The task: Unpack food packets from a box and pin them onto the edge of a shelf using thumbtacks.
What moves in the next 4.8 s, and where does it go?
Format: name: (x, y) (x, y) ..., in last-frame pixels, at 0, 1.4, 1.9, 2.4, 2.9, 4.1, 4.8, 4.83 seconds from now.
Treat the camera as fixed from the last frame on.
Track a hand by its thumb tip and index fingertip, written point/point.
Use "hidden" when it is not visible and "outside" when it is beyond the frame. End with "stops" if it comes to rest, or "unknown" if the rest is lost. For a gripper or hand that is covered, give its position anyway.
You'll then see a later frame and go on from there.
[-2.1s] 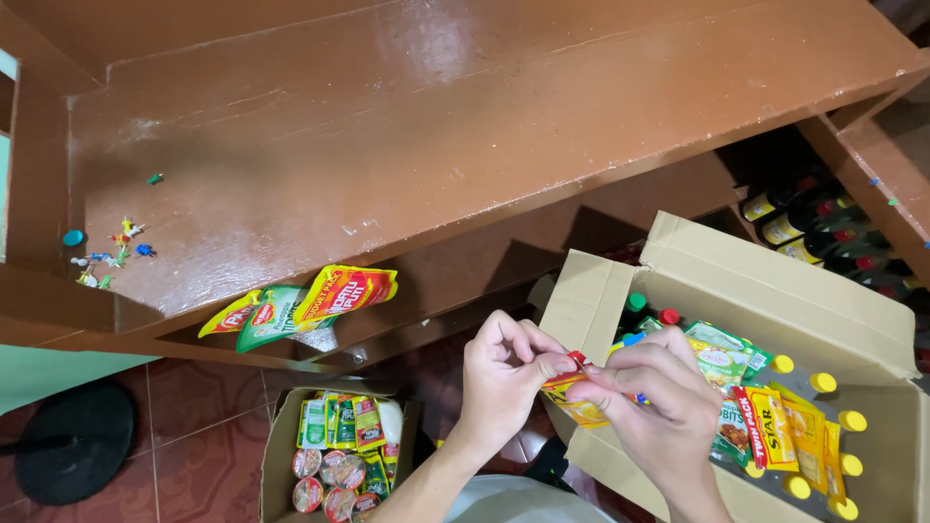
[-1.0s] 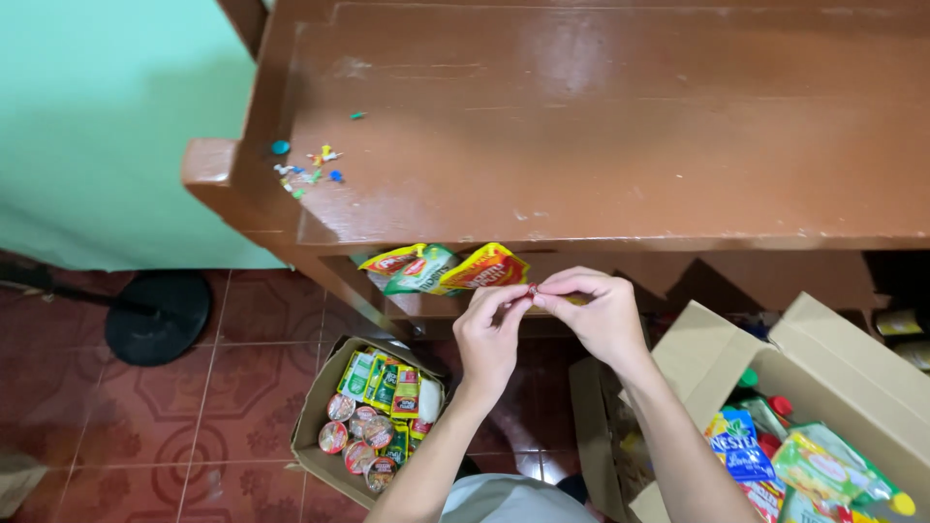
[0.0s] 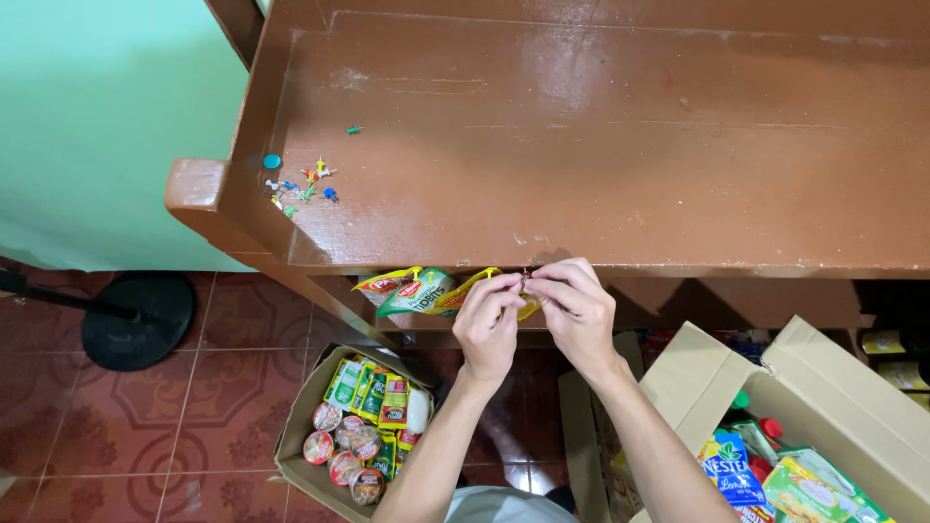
left hand: (517, 287)/(516, 297) (513, 305)/(512, 307) (380, 244)/(344, 205) (369, 248)/(330, 192) (357, 246)/(318, 201) outside outside/(819, 512) outside/(822, 514)
right hand: (535, 287)/(530, 280) (528, 284)/(535, 275) (397, 223)/(392, 210) (361, 220)/(348, 213) (364, 224)/(362, 216) outside outside outside

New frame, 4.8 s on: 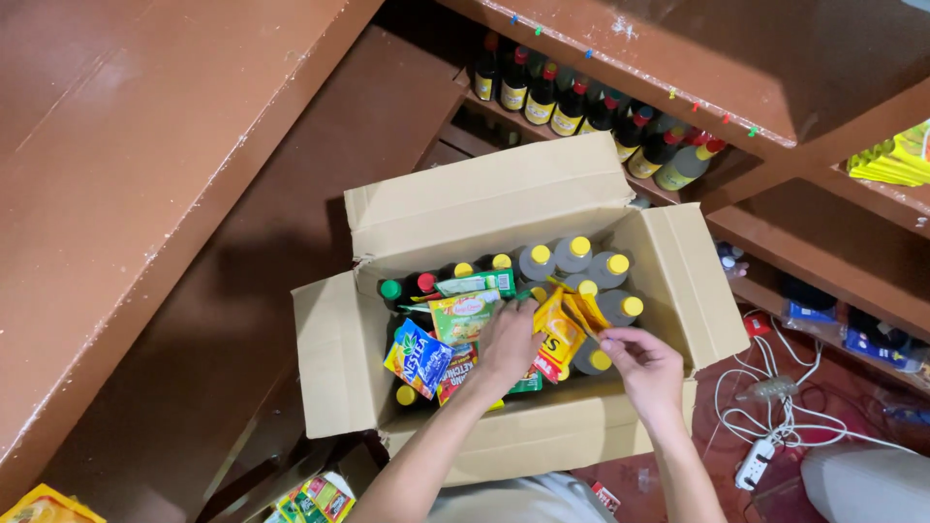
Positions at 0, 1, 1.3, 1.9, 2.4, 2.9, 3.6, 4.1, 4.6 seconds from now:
yellow Star twin pack sachet: (557, 337) (300, 492) outside outside outside outside outside outside outside
left hand: (543, 342)/(529, 307) (296, 481)/(290, 451) outside/(177, 520) outside outside outside outside outside outside
right hand: (604, 343)/(604, 332) (303, 480)/(313, 470) outside outside outside outside outside outside outside

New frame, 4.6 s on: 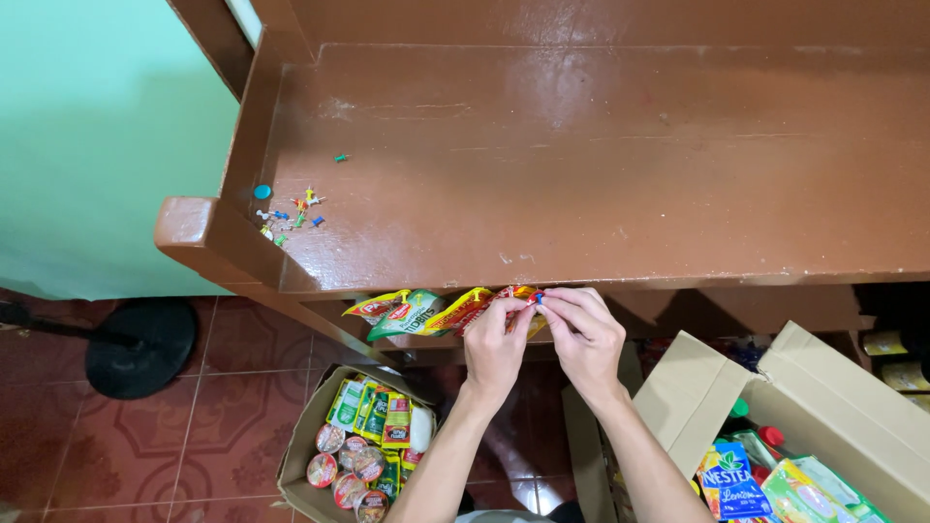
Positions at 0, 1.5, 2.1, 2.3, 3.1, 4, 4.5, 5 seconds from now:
yellow Star twin pack sachet: (532, 317) (535, 304) (542, 297) (537, 293) (535, 303) (564, 320) stops
blue thumbtack: (539, 296) (540, 290) hidden hidden hidden (565, 305) stops
left hand: (532, 309)/(519, 306) (529, 307)/(521, 306) (528, 314)/(516, 313) (524, 320)/(509, 314) (527, 324)/(506, 308) (740, 493)/(742, 488) outside outside
right hand: (543, 305)/(547, 296) (542, 305)/(550, 296) (538, 305)/(545, 315) (540, 301)/(547, 310) (554, 305)/(539, 320) (761, 475)/(748, 475) outside outside

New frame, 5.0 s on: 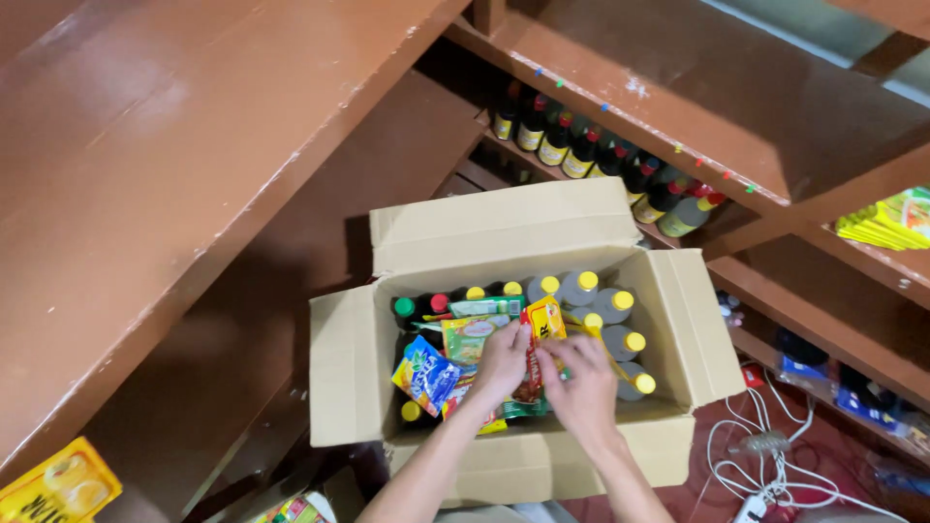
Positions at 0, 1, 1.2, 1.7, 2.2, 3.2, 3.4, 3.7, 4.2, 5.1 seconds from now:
yellow Star twin pack sachet: (543, 327) outside outside outside outside (215, 511) (221, 510) (208, 520) outside (69, 518)
white thumbtack: outside outside outside outside outside (213, 453) (214, 456) (199, 467) outside (50, 492)
left hand: (528, 325)/(530, 335) outside outside outside outside (203, 477)/(205, 463) (213, 470)/(214, 457) (196, 481)/(198, 467) (164, 501)/(170, 488) (74, 506)/(67, 489)
right hand: (541, 354)/(546, 346) (55, 519)/(68, 512) outside outside outside (248, 444)/(232, 429) (250, 446)/(234, 431) (238, 450)/(227, 440) (181, 488)/(167, 475) (110, 468)/(131, 458)

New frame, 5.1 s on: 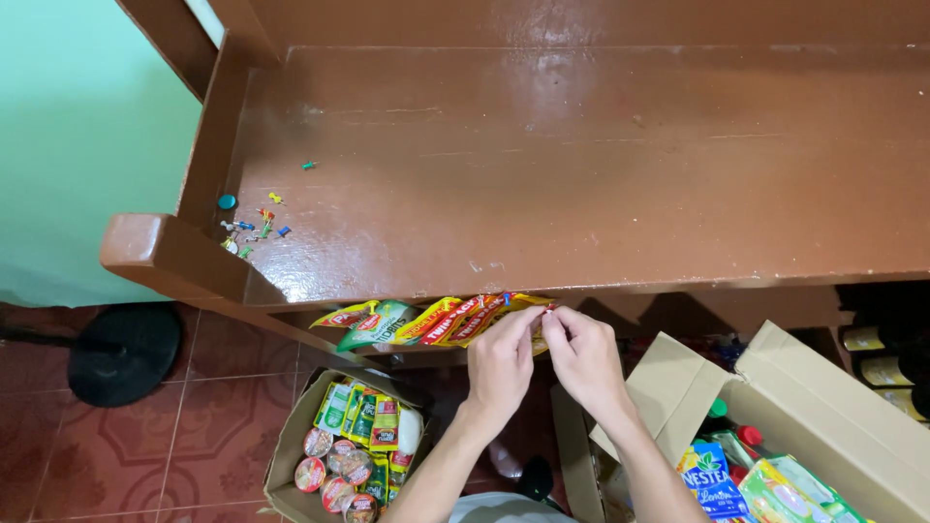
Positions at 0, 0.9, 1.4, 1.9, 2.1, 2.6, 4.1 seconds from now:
white thumbtack: (549, 308) (535, 300) (537, 302) (540, 303) (546, 309) (562, 326) (562, 326)
left hand: (531, 323)/(539, 310) (518, 324)/(527, 300) (522, 323)/(523, 307) (519, 331)/(521, 312) (520, 335)/(521, 315) (589, 383)/(589, 365) (750, 487)/(734, 422)
right hand: (551, 318)/(550, 321) (546, 311)/(540, 318) (550, 318)/(538, 330) (548, 318)/(533, 330) (549, 310)/(533, 323) (602, 366)/(591, 359) (778, 505)/(787, 507)

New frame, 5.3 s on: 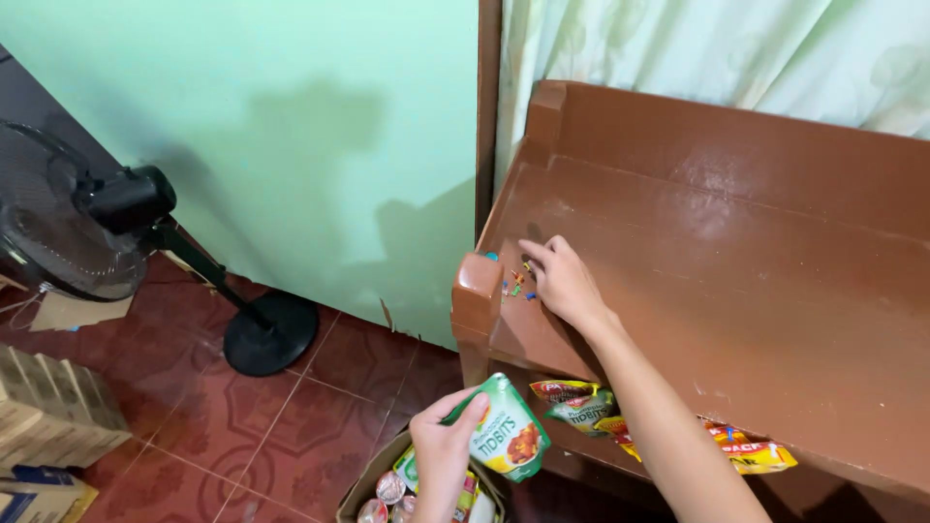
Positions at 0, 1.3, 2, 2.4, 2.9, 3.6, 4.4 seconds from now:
green pineapple Tidbits pouch: (501, 430) outside outside (789, 512) (768, 497) (749, 497) (733, 458)
yellow thumbtack: hidden outside outside (825, 491) (810, 473) hidden hidden
left hand: (482, 394)/(481, 382) outside outside/(784, 506) (764, 496)/(773, 477) (752, 483)/(760, 463) (741, 485)/(736, 470) outside/(709, 513)
right hand: (531, 257)/(523, 241) outside outside (798, 489)/(787, 484) (789, 477)/(778, 473) (779, 480)/(761, 486) (778, 448)/(768, 455)

